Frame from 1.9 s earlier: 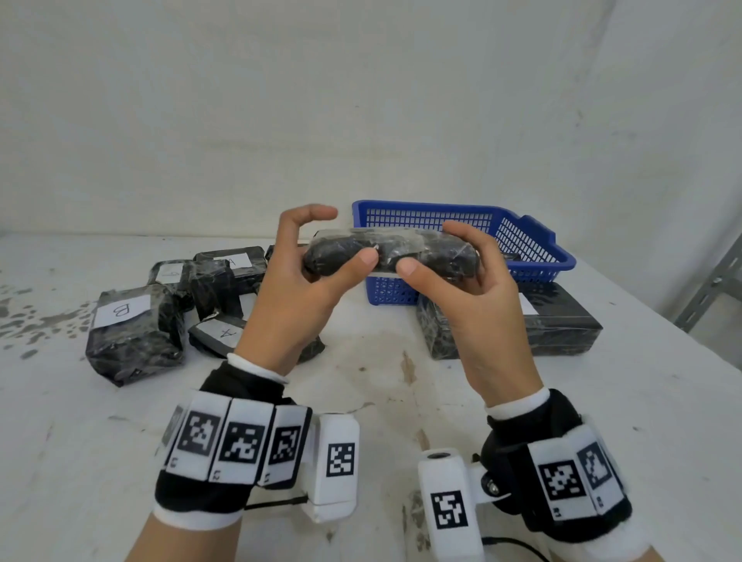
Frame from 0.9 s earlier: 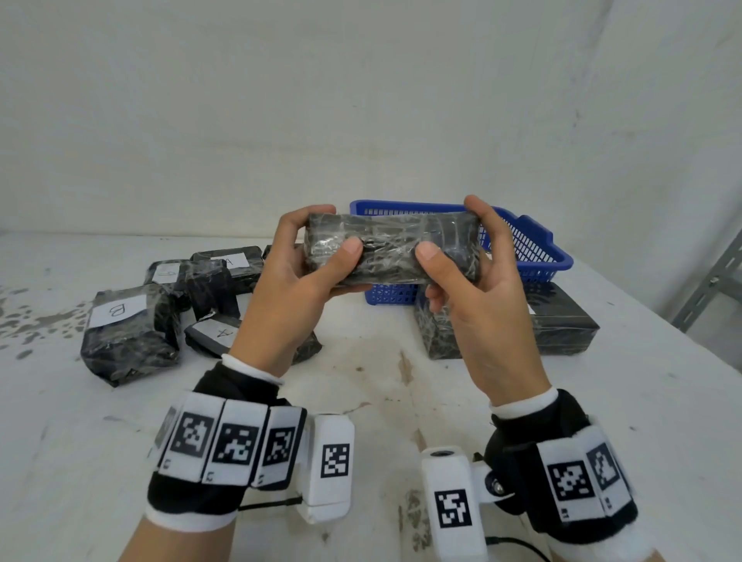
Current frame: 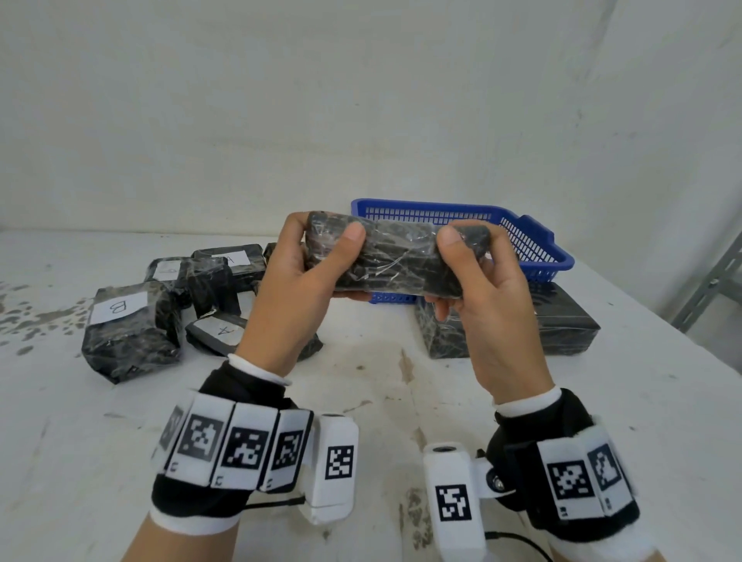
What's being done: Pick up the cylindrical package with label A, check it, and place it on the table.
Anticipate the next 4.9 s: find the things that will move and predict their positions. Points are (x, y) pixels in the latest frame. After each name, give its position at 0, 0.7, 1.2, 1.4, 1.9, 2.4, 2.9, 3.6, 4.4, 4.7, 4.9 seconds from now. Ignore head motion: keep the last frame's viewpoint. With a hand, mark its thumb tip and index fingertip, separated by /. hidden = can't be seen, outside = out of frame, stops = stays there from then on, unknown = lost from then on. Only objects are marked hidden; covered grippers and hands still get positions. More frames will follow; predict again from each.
left hand: (353, 226)/(350, 225) (370, 230)/(350, 231) (326, 215)/(348, 227) (333, 212)/(348, 226) (373, 240)/(353, 228) (385, 253)/(339, 198) (369, 250)/(347, 224) (334, 219)/(351, 233) (380, 247)/(359, 229) (364, 230)/(360, 231) (337, 223)/(356, 237)
right hand: (448, 235)/(450, 231) (423, 248)/(454, 222) (466, 227)/(453, 205) (459, 230)/(447, 216) (418, 259)/(445, 233) (411, 260)/(466, 207) (427, 254)/(462, 206) (463, 235)/(463, 232) (405, 255)/(440, 230) (451, 238)/(451, 234) (465, 235)/(445, 236)

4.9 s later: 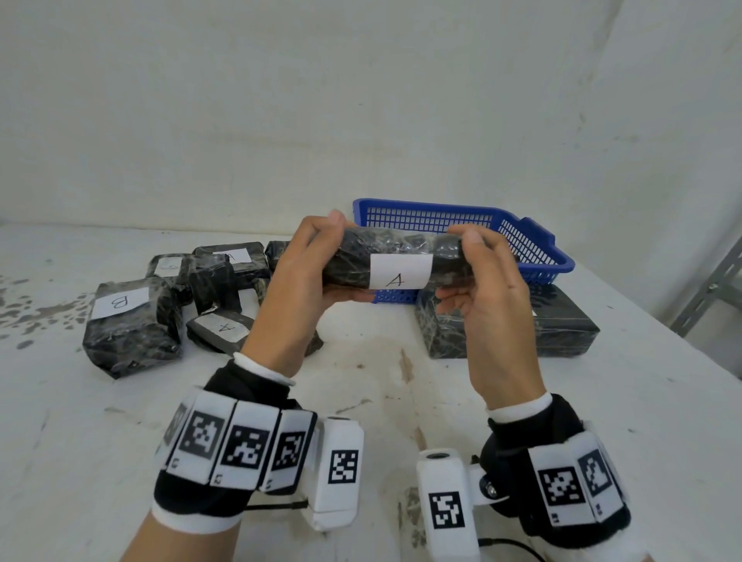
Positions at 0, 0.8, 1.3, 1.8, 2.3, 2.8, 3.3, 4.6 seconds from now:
black wrapped cylindrical package labeled A: (400, 257) (391, 256) (397, 254) (405, 253) (401, 236) (406, 236) (403, 242) (402, 249)
left hand: (341, 221)/(359, 235) (381, 236)/(364, 202) (417, 276)/(392, 220) (398, 235)/(393, 236) (386, 260)/(370, 224) (389, 253)/(387, 222) (396, 249)/(386, 209) (394, 240)/(400, 224)
right hand: (468, 236)/(448, 236) (425, 257)/(404, 251) (422, 249)/(412, 217) (412, 262)/(413, 238) (403, 280)/(447, 203) (407, 265)/(419, 219) (412, 249)/(417, 215) (420, 261)/(417, 230)

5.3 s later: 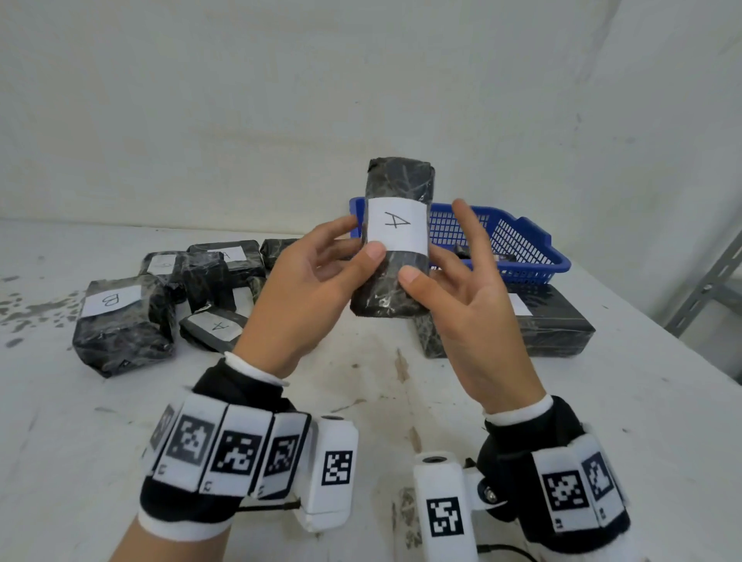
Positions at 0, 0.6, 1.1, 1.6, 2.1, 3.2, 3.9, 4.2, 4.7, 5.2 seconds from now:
black wrapped cylindrical package labeled A: (395, 235) (403, 251) (401, 258) (401, 254) (401, 248) (378, 231) (411, 254) (390, 285) (404, 330) (403, 331)
left hand: (375, 251)/(370, 218) (386, 254)/(385, 218) (388, 245)/(385, 205) (392, 237)/(389, 186) (385, 228)/(403, 216) (372, 246)/(300, 177) (371, 261)/(343, 221) (350, 250)/(334, 246) (408, 334)/(386, 313) (396, 328)/(382, 312)
right hand: (397, 271)/(450, 200) (410, 267)/(417, 220) (411, 245)/(415, 213) (422, 259)/(422, 214) (421, 247)/(410, 225) (419, 262)/(459, 195) (455, 243)/(474, 218) (421, 316)/(429, 282) (412, 347)/(428, 345) (420, 352)/(426, 344)

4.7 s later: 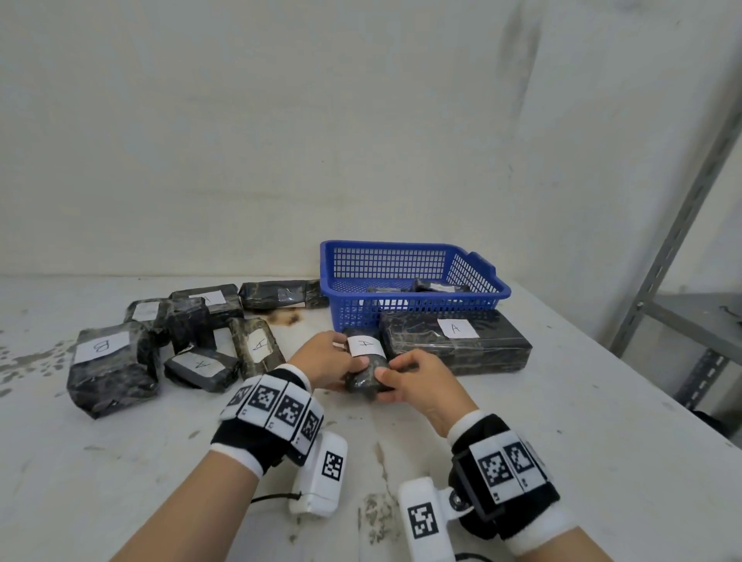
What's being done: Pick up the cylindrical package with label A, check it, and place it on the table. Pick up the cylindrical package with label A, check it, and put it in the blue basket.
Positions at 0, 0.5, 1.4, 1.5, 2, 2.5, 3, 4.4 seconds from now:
olive-black taped cylindrical package with blue A label: (256, 346) (256, 346) (253, 349) (255, 351) (293, 326) (338, 277) (334, 287) (332, 290)
left hand: (372, 361)/(354, 344) (362, 356)/(350, 342) (165, 297)/(184, 296) (179, 304)/(194, 304) (209, 322)/(217, 325) (279, 263)/(287, 259) (295, 288)/(294, 271) (285, 268)/(292, 279)
right hand: (375, 372)/(389, 369) (381, 375)/(388, 368) (254, 367)/(279, 369) (258, 368)/(280, 370) (314, 311)/(316, 315) (385, 275)/(383, 241) (367, 285)/(376, 253) (375, 271)/(375, 273)

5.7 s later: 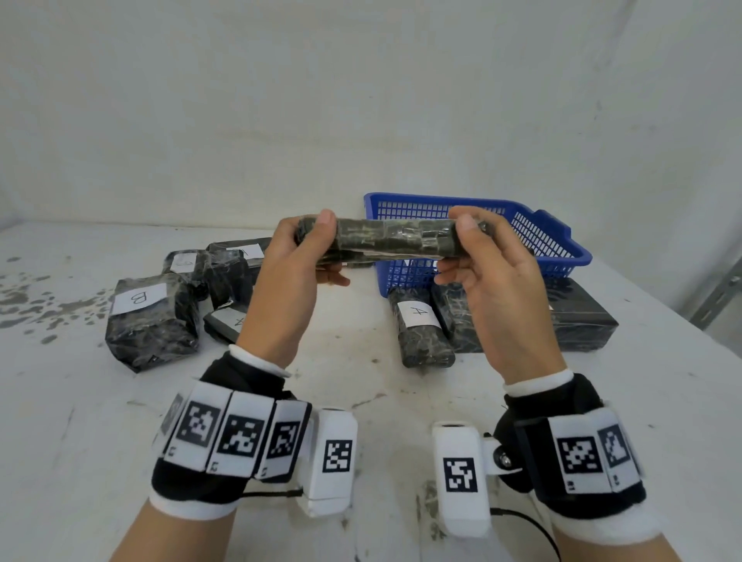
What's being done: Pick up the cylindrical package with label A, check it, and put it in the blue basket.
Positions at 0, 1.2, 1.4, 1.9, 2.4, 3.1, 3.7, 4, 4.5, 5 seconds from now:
olive-black taped cylindrical package with blue A label: (392, 238) (390, 240) (389, 239) (399, 252) (389, 242) (404, 242) (400, 244) (391, 228) (392, 234) (392, 237)
left hand: (327, 201)/(338, 220) (345, 220)/(322, 196) (329, 216)/(324, 209) (350, 228)/(343, 223) (368, 231)/(326, 201) (357, 222)/(349, 226) (368, 223)/(349, 233) (359, 217)/(334, 211) (327, 209)/(318, 204) (362, 230)/(329, 195)
right hand: (460, 221)/(447, 219) (442, 231)/(460, 189) (450, 229)/(468, 183) (451, 228)/(464, 223) (417, 243)/(462, 188) (429, 235)/(467, 202) (445, 224)/(461, 213) (458, 213)/(459, 192) (453, 226)/(472, 190) (414, 240)/(461, 191)

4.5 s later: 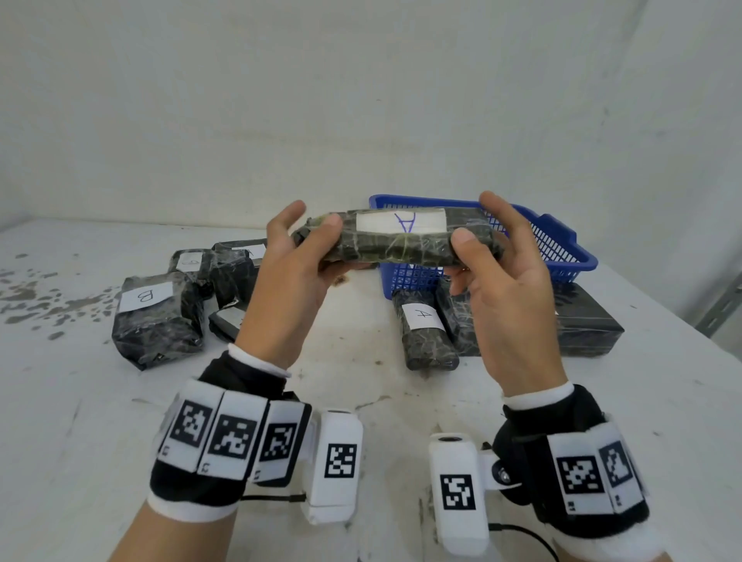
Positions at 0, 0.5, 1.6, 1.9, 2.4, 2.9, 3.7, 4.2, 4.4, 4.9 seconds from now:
olive-black taped cylindrical package with blue A label: (399, 236) (399, 239) (404, 249) (402, 251) (405, 244) (396, 249) stops
left hand: (334, 211)/(325, 205) (369, 231)/(336, 197) (362, 229)/(355, 223) (380, 243)/(354, 226) (348, 211)/(352, 220) (339, 219)/(342, 230) (374, 245)/(346, 217) (388, 232)/(338, 207) (374, 243)/(354, 212) (353, 225)/(334, 213)
right hand: (460, 230)/(479, 194) (421, 243)/(469, 195) (439, 240)/(465, 223) (413, 254)/(463, 226) (463, 225)/(482, 193) (453, 233)/(457, 225) (428, 248)/(463, 211) (435, 239)/(471, 202) (438, 237)/(476, 190) (463, 227)/(463, 205)

